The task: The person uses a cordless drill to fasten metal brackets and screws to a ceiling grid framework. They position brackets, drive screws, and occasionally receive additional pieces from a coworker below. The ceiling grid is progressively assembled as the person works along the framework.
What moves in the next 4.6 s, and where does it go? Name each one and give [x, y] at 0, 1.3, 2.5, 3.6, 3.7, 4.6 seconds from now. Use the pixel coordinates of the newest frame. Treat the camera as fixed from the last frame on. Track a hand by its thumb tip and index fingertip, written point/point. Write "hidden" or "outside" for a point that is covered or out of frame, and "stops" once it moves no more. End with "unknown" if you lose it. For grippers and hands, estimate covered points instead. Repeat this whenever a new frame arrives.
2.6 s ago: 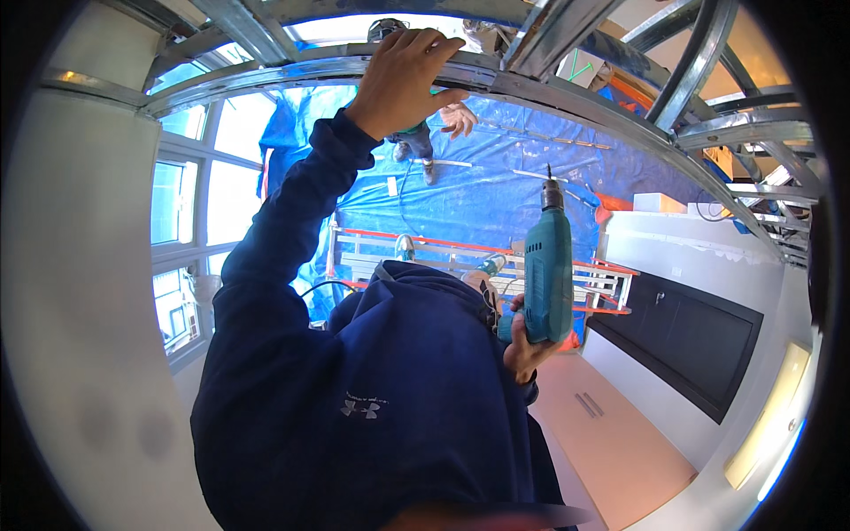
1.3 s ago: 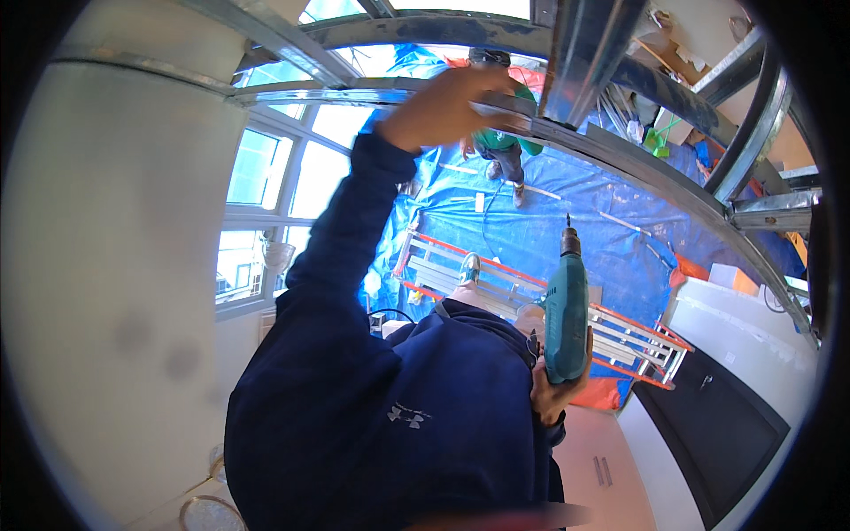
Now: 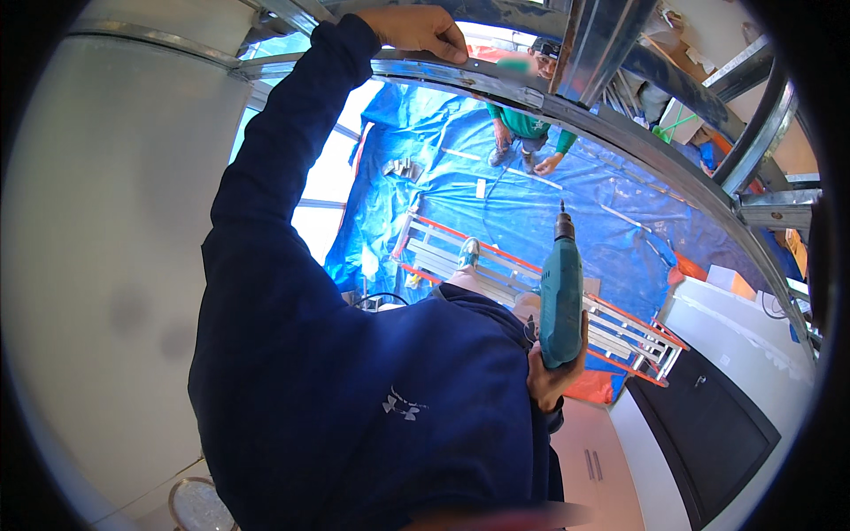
teal power drill: [562, 295] [549, 295] [558, 294] [567, 272] [567, 267] [553, 243]
left hand: [461, 61]/[455, 56] [554, 118]/[551, 73] [651, 169]/[669, 150] [538, 114]/[555, 83] [540, 116]/[560, 87] [474, 83]/[500, 66]
right hand: [538, 347]/[581, 314] [516, 347]/[569, 314] [526, 347]/[577, 313] [529, 326]/[596, 299] [526, 320]/[595, 294] [527, 307]/[583, 271]

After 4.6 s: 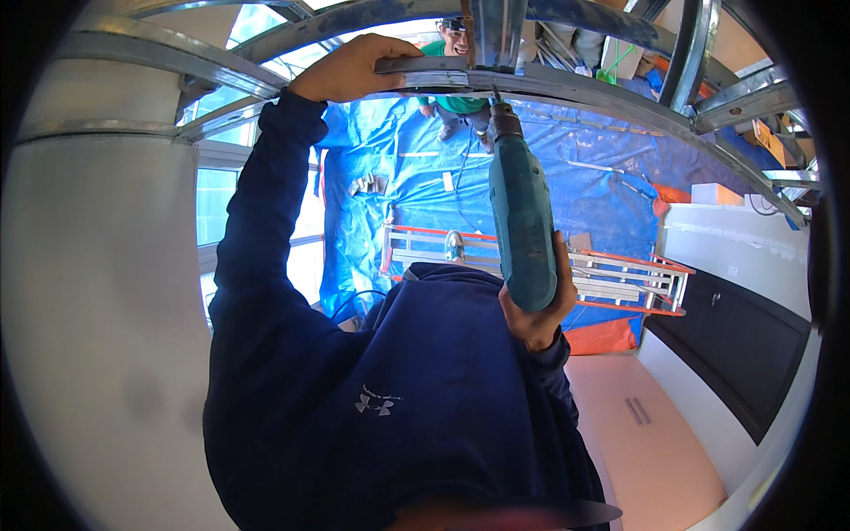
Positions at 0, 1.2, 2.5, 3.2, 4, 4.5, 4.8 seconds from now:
teal power drill: [521, 212] [518, 277] [527, 291] [525, 285] [518, 281] [511, 288] [510, 291]
left hand: [400, 82]/[420, 57] [481, 186]/[482, 176] [487, 94]/[491, 77] [489, 94]/[491, 81] [465, 114]/[425, 49] [466, 100]/[452, 49] [456, 64]/[453, 56]
right hand: [515, 282]/[559, 229] [521, 324]/[541, 279] [523, 332]/[548, 294] [519, 323]/[544, 284] [521, 324]/[537, 275] [514, 330]/[531, 282] [514, 331]/[531, 284]

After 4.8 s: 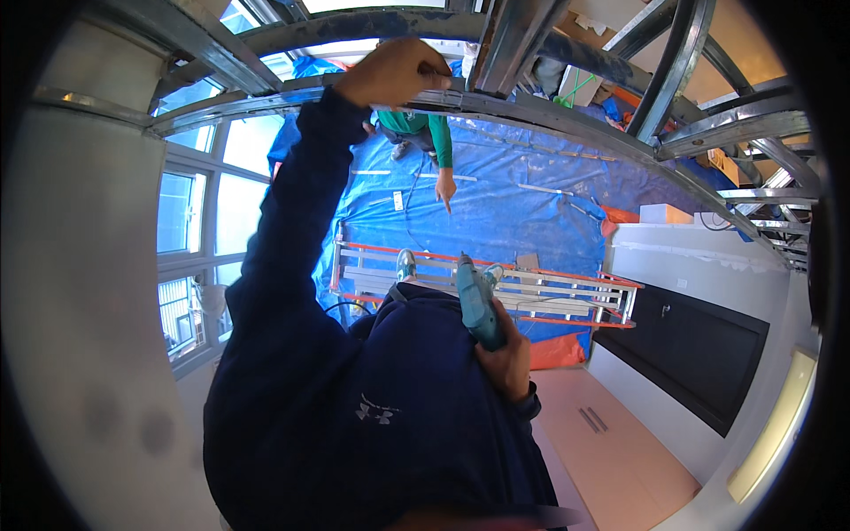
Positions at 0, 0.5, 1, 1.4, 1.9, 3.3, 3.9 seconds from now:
teal power drill: [478, 304] [477, 302] [472, 298] [475, 299] [482, 305] [510, 296] [511, 293]
left hand: [447, 85]/[442, 77] [445, 85]/[438, 81] [440, 88]/[441, 82] [440, 86]/[424, 69] [587, 139]/[589, 117] [603, 149]/[604, 128] [608, 150]/[605, 134]
right hand: [482, 343]/[498, 297] [482, 341]/[495, 294] [481, 335]/[489, 288] [482, 336]/[491, 291] [486, 339]/[499, 294] [507, 333]/[523, 288] [512, 327]/[527, 282]

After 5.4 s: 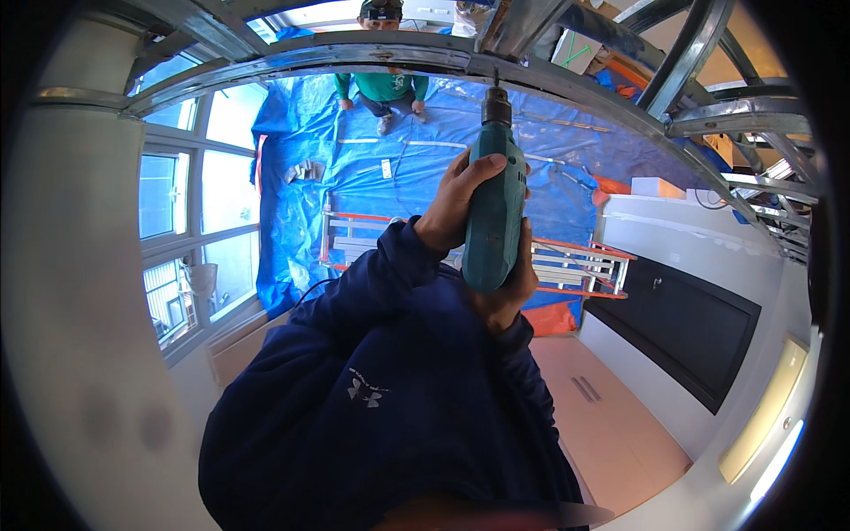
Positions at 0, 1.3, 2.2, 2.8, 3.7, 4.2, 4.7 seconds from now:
left hand: [496, 153]/[521, 165] [496, 156]/[512, 156] [499, 156]/[514, 156] [496, 150]/[514, 154] [504, 155]/[511, 153] [511, 157]/[501, 152] [507, 152]/[500, 150]
right hand: [469, 252]/[532, 218] [465, 254]/[529, 218] [468, 254]/[532, 217] [462, 251]/[527, 214] [465, 253]/[525, 215] [449, 248]/[518, 202] [448, 244]/[516, 199]

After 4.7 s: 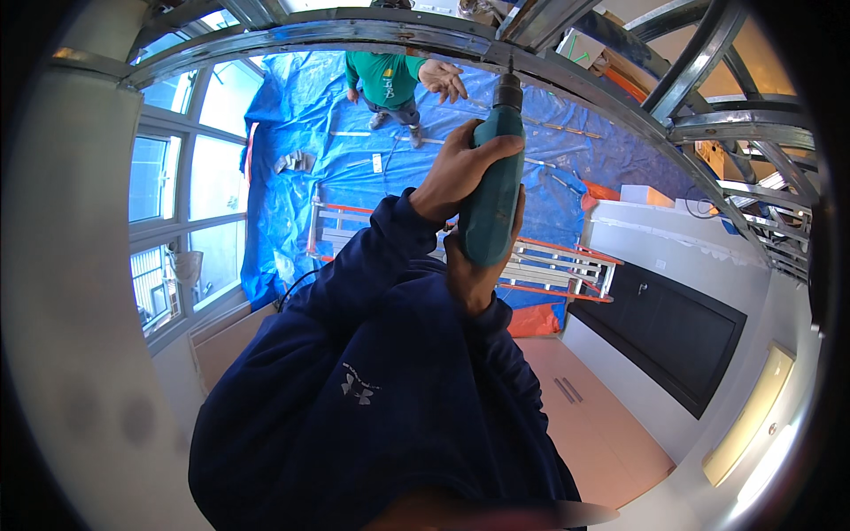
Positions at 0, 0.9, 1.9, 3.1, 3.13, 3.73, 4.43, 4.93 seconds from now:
teal power drill: [494, 181] [484, 194] [491, 183] [494, 184] [494, 184] [505, 186] stops
left hand: [520, 141]/[509, 140] [474, 56]/[484, 35] [479, 55]/[479, 33] [482, 53]/[486, 34] [483, 54]/[487, 34] [486, 48]/[494, 24] [380, 120]/[370, 91] [384, 112]/[373, 99]
right hand: [453, 230]/[522, 189] [450, 243]/[517, 207] [460, 243]/[520, 197] [461, 240]/[524, 197] [460, 238]/[525, 198] [468, 236]/[477, 209] [477, 239]/[484, 217] [470, 242]/[501, 205]

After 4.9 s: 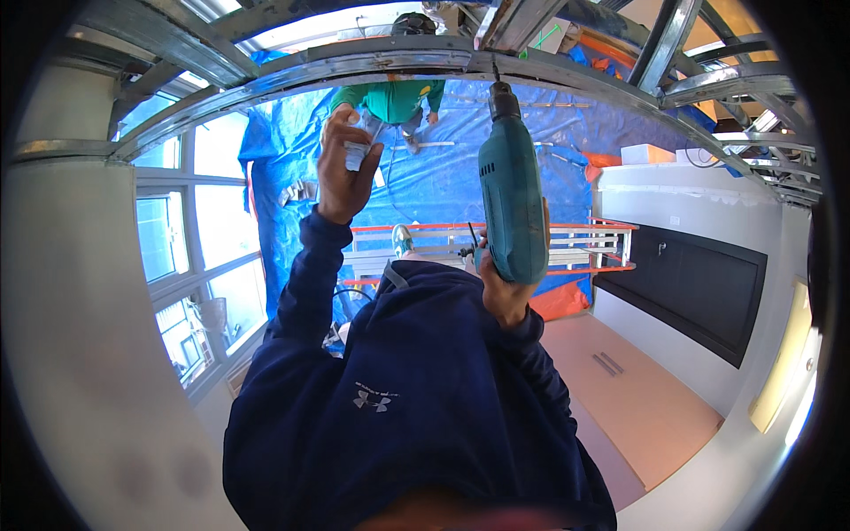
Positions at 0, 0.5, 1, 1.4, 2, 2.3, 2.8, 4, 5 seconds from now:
teal power drill: [513, 192] [504, 187] [496, 189] [492, 192] [491, 190] [499, 188] [498, 196] [507, 201] [517, 202]
small metal bracket: [361, 143] [454, 4] hidden hidden hidden hidden hidden hidden hidden
left hand: [377, 141]/[363, 131] [445, 15]/outside [444, 25]/[445, 28] [443, 28]/[447, 29] outside [496, 5]/outside [521, 3]/outside outside [488, 66]/[501, 35]
right hand: [487, 253]/[510, 210] [477, 253]/[526, 196] [476, 254]/[528, 197] [466, 258]/[521, 202] [468, 253]/[523, 197] [473, 251]/[528, 196] [472, 258]/[526, 202] [480, 264]/[531, 210] [498, 253]/[542, 213]

